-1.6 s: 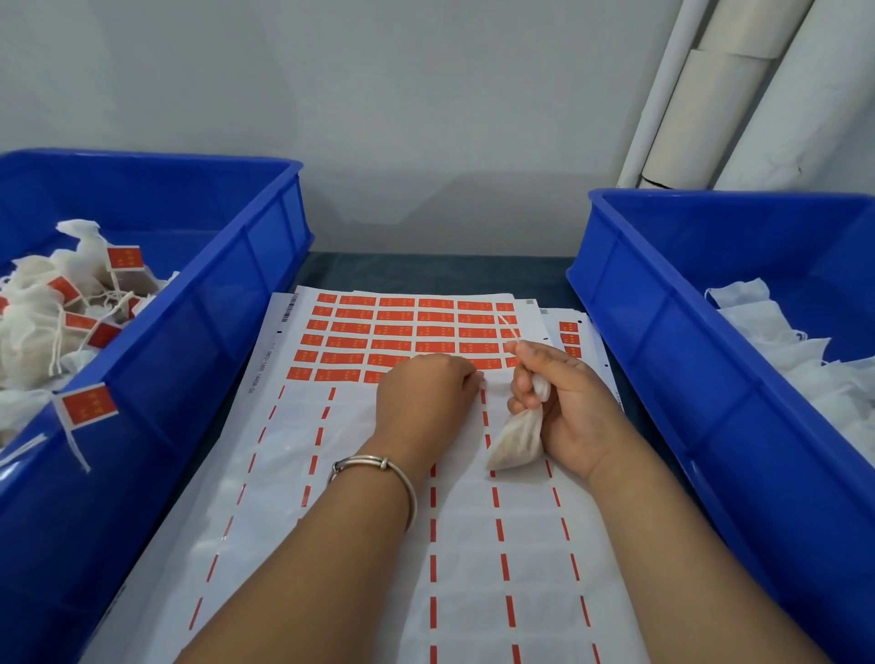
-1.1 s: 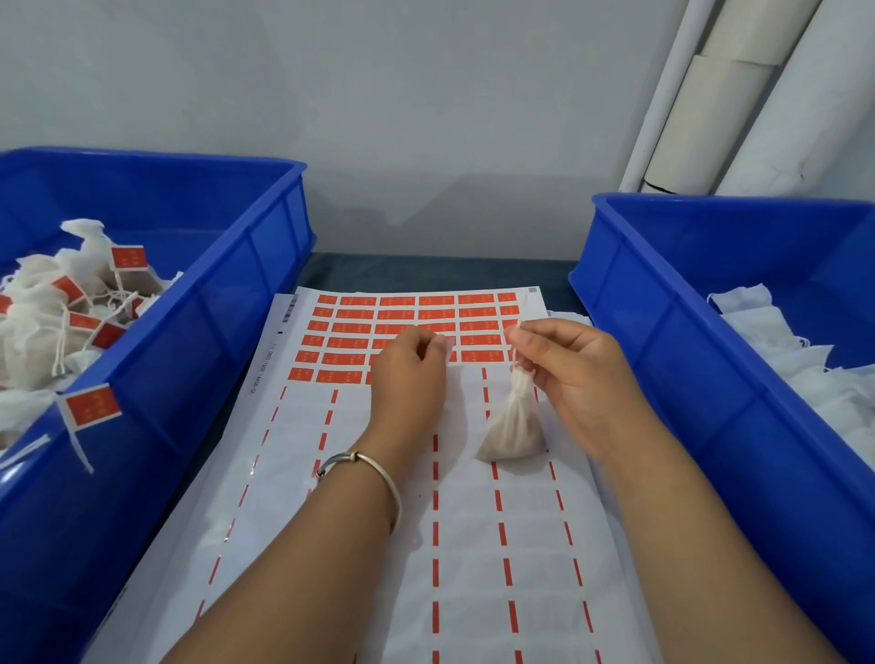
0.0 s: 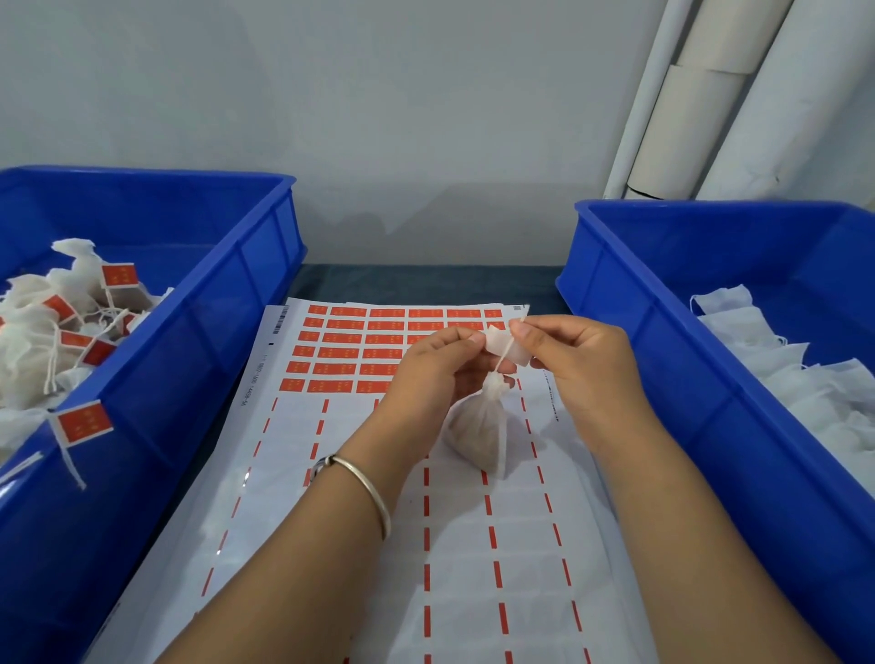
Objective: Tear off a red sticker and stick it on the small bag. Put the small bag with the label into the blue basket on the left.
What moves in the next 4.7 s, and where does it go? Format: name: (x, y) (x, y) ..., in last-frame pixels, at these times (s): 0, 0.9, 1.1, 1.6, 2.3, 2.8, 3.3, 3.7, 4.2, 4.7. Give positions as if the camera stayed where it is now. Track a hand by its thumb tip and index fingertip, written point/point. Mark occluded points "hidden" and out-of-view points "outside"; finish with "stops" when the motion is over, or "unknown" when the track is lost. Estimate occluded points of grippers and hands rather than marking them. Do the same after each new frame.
small white drawstring bag: (479, 429) (470, 428) (469, 428) (466, 417) (336, 339) outside hidden hidden hidden hidden
red sticker label: (505, 344) (510, 352) (497, 347) (499, 342) (336, 206) outside hidden hidden hidden hidden
left hand: (481, 334)/(502, 341) (521, 357)/(511, 353) (515, 350)/(507, 353) (503, 332)/(502, 338) (330, 191)/(325, 215) outside outside (345, 376)/(339, 400) (542, 543)/(524, 465) (545, 546)/(523, 462)
right hand: (514, 318)/(511, 317) (514, 316)/(511, 312) (498, 338)/(505, 307) (499, 333)/(522, 285) (423, 345)/(451, 268) (352, 422)/(342, 389) (301, 470)/(271, 454) (518, 345)/(493, 331) (854, 390)/(811, 364) (823, 426)/(819, 424)

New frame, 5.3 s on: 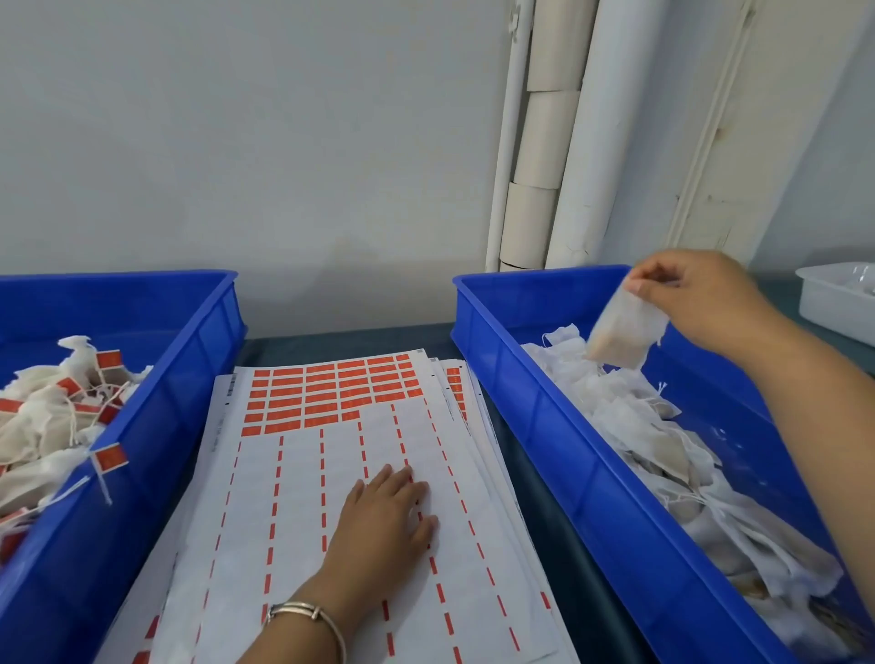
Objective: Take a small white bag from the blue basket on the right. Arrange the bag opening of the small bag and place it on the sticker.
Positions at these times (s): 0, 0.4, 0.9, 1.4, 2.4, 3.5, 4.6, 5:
small white drawstring bag: (626, 329) (386, 422) (325, 476) (326, 496) (340, 489) (369, 488) (355, 481) (350, 484)
left hand: (439, 504)/(429, 466) (415, 410)/(385, 363) (319, 434)/(322, 434) (345, 447)/(339, 456) (315, 434)/(331, 437) (359, 468)/(356, 468) (324, 472)/(341, 473) (327, 467)/(343, 470)
right hand: (629, 278)/(623, 283) (370, 379)/(360, 384) (356, 427)/(353, 438) (339, 424)/(339, 438) (309, 488)/(315, 476) (352, 473)/(328, 472) (337, 478)/(336, 457) (330, 480)/(329, 469)

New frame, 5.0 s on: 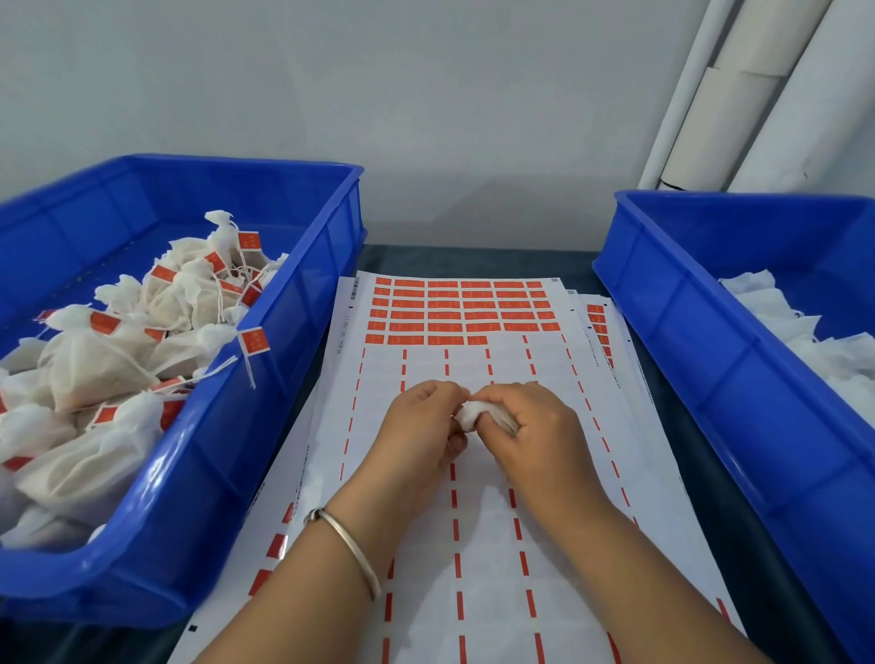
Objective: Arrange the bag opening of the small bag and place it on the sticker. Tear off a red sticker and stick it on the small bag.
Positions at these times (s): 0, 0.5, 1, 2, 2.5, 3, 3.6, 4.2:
small white drawstring bag: (488, 416) (504, 432) (516, 428) (522, 456) (496, 418) (524, 378) (520, 386) (518, 390)
red sticker label: (477, 340) (477, 340) (477, 340) (477, 340) (477, 340) (477, 340) (482, 342) (498, 346)
left hand: (461, 391)/(480, 398) (483, 384)/(466, 356) (502, 401)/(513, 380) (422, 346)/(424, 347) (480, 329)/(480, 337) (483, 324)/(474, 304) (495, 348)/(468, 328) (486, 337)/(470, 342)
right hand: (467, 407)/(466, 394) (489, 386)/(474, 404) (500, 383)/(483, 380) (481, 426)/(462, 395) (502, 361)/(477, 371) (512, 317)/(503, 317) (512, 332)/(507, 326) (509, 338)/(503, 329)

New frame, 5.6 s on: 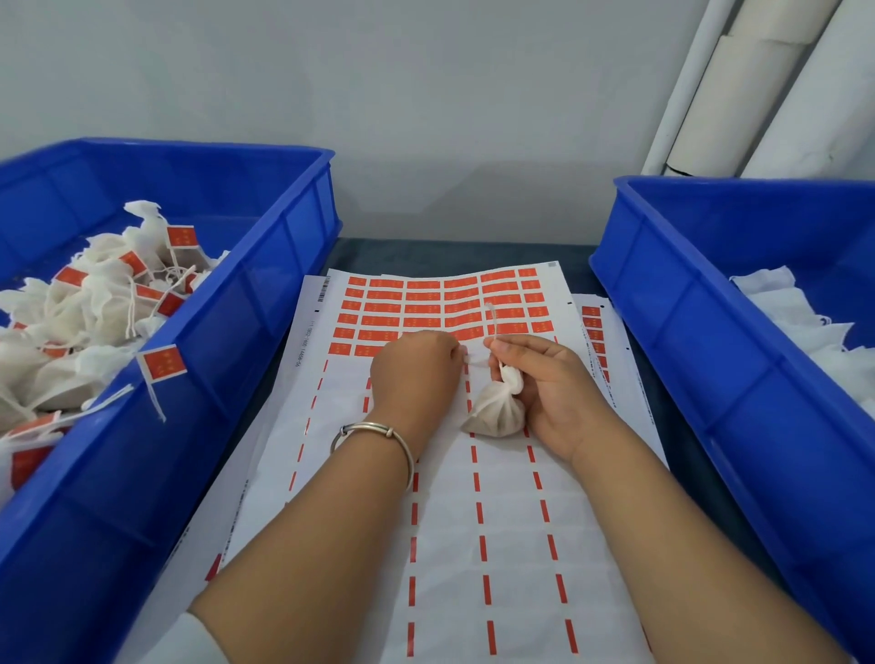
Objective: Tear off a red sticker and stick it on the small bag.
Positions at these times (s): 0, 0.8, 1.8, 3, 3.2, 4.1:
small white drawstring bag: (495, 409) (483, 389) (489, 391) (505, 383) (514, 389) (505, 394)
red sticker label: (473, 353) (488, 293) (524, 316) (535, 319) (533, 323) (532, 328)
left hand: (457, 334)/(452, 342) (468, 286)/(485, 292) (489, 302)/(494, 300) (505, 292)/(524, 295) (513, 308)/(535, 306) (515, 315)/(528, 304)
right hand: (487, 343)/(480, 333) (502, 299)/(498, 300) (533, 282)/(534, 290) (539, 264)/(536, 268) (532, 266)/(531, 271) (530, 277)/(532, 265)

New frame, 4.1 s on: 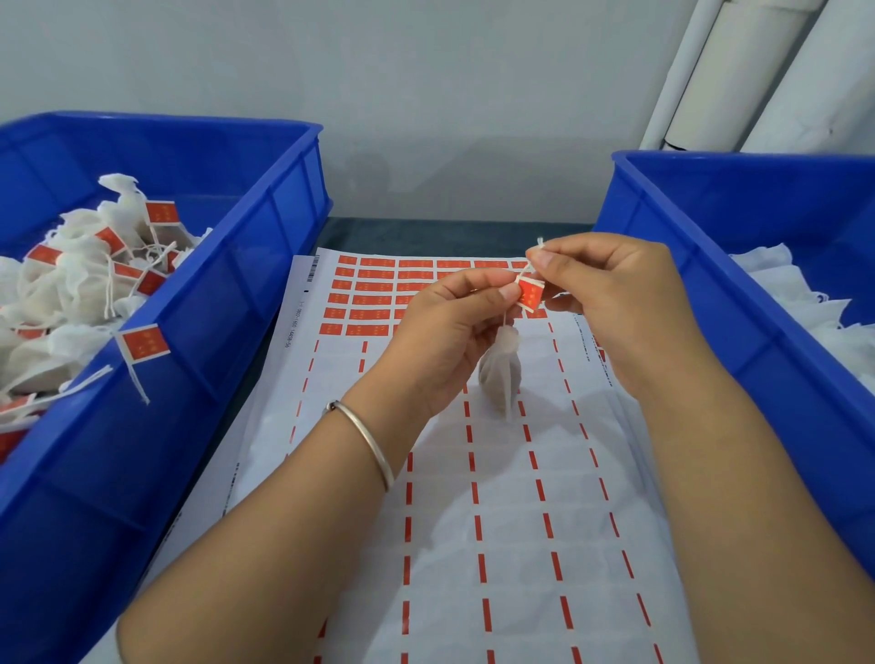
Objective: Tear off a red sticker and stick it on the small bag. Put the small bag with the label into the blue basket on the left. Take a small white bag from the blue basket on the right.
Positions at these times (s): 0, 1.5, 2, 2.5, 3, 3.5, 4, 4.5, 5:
small white drawstring bag: (500, 372) outside hidden hidden hidden hidden hidden hidden hidden
red sticker label: (529, 293) outside outside hidden hidden hidden hidden hidden hidden
small white drawstring bag: hidden hidden hidden hidden hidden outside (801, 334) (481, 435) (483, 439)
left hand: (510, 292)/(524, 280) outside outside (295, 207)/(305, 264) (547, 462)/(537, 399) (546, 460)/(533, 397) (540, 378)/(541, 343) (434, 401)/(446, 385) (408, 375)/(417, 362)
right hand: (526, 252)/(528, 238) (315, 441)/(326, 385) (313, 473)/(288, 451) (481, 371)/(463, 346) outside outside (778, 221)/(850, 218) (477, 369)/(462, 351) (452, 393)/(455, 400)

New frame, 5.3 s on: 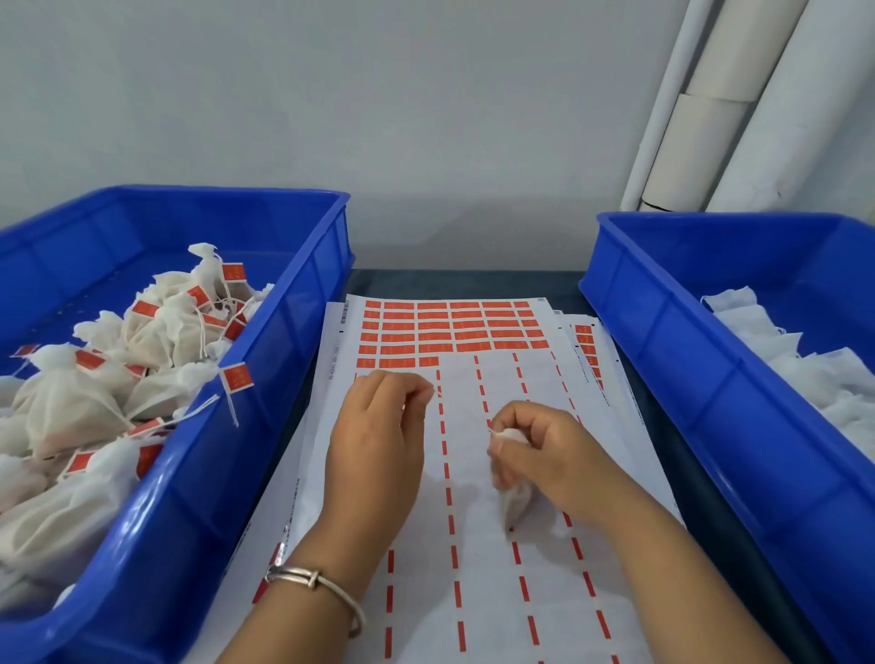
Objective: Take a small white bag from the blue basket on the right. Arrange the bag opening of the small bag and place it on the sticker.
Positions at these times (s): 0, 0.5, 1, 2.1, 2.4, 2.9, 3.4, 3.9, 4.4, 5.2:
small white drawstring bag: (514, 482) (541, 430) (503, 435) (491, 435) (492, 430) (498, 443) (514, 466) (512, 456) (512, 456) (460, 438)
left hand: (426, 392)/(429, 382) (441, 413)/(440, 406) (488, 452)/(493, 445) (462, 422)/(486, 426) (458, 400)/(471, 412) (474, 418)/(470, 402) (476, 417)/(471, 414) (482, 437)/(488, 429) (452, 416)/(456, 420) (441, 320)/(449, 317)
right hand: (478, 437)/(479, 447) (510, 412)/(493, 400) (480, 434)/(476, 445) (472, 434)/(472, 416) (475, 424)/(481, 412) (472, 418)/(467, 436) (469, 435)/(473, 444) (478, 423)/(466, 433) (476, 426)/(470, 433) (476, 375)/(454, 388)

